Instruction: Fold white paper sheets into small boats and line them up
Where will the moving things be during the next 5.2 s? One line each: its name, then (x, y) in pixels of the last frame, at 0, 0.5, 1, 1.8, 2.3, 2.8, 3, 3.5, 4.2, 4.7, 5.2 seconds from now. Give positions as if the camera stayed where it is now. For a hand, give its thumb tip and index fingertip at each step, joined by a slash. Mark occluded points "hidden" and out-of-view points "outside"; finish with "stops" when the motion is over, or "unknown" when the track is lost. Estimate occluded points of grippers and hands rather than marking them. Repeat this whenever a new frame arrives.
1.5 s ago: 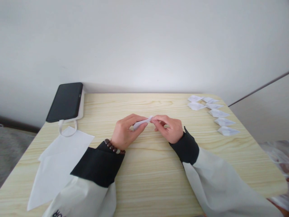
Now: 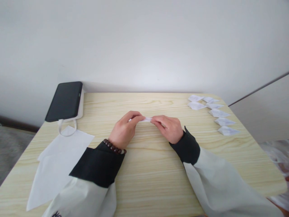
folded white paper: (144, 119) (144, 119) (144, 119) (141, 121) (142, 128) (140, 133) (137, 129) (135, 131) (137, 129) (137, 130) (149, 120)
left hand: (137, 120)/(145, 118) (138, 120)/(144, 118) (136, 120)/(143, 115) (144, 124)/(137, 127) (150, 129)/(149, 124) (150, 127)/(149, 128) (149, 126)/(149, 130) (149, 125)/(147, 130) (150, 127)/(149, 132) (150, 128)/(149, 133) (148, 125)/(147, 122)
right hand: (154, 122)/(151, 123) (155, 121)/(150, 122) (155, 121)/(150, 122) (154, 119)/(153, 119) (152, 124)/(152, 121) (152, 125)/(151, 125) (152, 128)/(150, 128) (153, 127)/(150, 126) (152, 130)/(152, 134) (152, 131)/(152, 134) (155, 121)/(155, 116)

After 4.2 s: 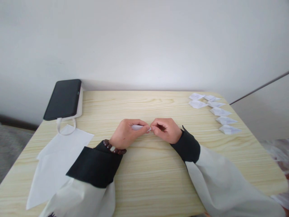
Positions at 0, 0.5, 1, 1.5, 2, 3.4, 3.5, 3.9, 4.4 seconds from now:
folded white paper: (137, 128) (138, 128) (149, 119) (153, 123) (154, 122) (154, 122) (153, 122) (153, 122) (155, 120)
left hand: (151, 126)/(150, 131) (151, 126)/(149, 132) (148, 123)/(148, 121) (147, 122)/(138, 122) (146, 121)/(144, 120) (146, 122)/(143, 123) (146, 122)/(142, 119) (146, 121)/(142, 122) (143, 123)/(147, 124)
right hand: (153, 129)/(152, 133) (152, 130)/(152, 133) (155, 120)/(156, 115) (152, 126)/(153, 124) (152, 126)/(154, 126) (153, 124)/(153, 125) (153, 123)/(153, 123) (153, 124)/(154, 124) (153, 122)/(154, 117)

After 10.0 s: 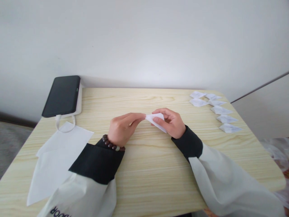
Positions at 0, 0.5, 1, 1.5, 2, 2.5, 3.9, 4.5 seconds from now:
folded white paper: (155, 120) (154, 121) (154, 121) (152, 120) (147, 116) (147, 117) (144, 125) (147, 120)
left hand: (144, 119)/(146, 116) (149, 118)/(147, 116) (147, 117)/(143, 109) (149, 120)/(147, 114) (147, 118)/(145, 113) (150, 123)/(148, 114) (141, 121)/(144, 116) (147, 120)/(147, 111)
right hand: (153, 120)/(153, 114) (152, 123)/(154, 118) (155, 117)/(156, 113) (155, 119)/(154, 114) (150, 126)/(151, 116) (150, 128)/(151, 117) (151, 122)/(154, 129) (155, 120)/(149, 117)

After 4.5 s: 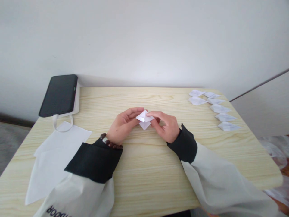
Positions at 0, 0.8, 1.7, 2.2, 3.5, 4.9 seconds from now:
folded white paper: (144, 119) (144, 122) (144, 126) (147, 124) stops
left hand: (144, 119)/(145, 110) (145, 116)/(145, 111) (143, 116)/(142, 117) (147, 119)/(146, 117) stops
right hand: (153, 119)/(147, 117) (155, 123)/(145, 121) (154, 125)/(148, 123) (155, 121)/(151, 119) (154, 121)/(149, 118) (153, 120)/(148, 116)

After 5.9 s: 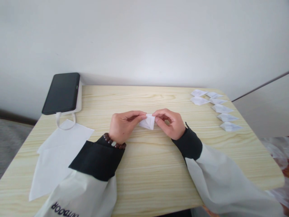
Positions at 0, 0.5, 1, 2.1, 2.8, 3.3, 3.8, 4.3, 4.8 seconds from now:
left hand: (146, 116)/(146, 115) (146, 116)/(147, 115) (148, 117)/(148, 117) (148, 117)/(145, 110) (149, 118)/(146, 114) (152, 123)/(148, 111) (149, 120)/(149, 120) (154, 129)/(153, 124) (152, 127)/(148, 113)
right hand: (156, 120)/(153, 117) (155, 121)/(150, 119) (153, 119)/(151, 118) (152, 117)/(152, 117) (152, 119)/(153, 120) (153, 116)/(156, 115) (151, 119)/(150, 115) (151, 116)/(151, 118) (153, 115)/(153, 115)

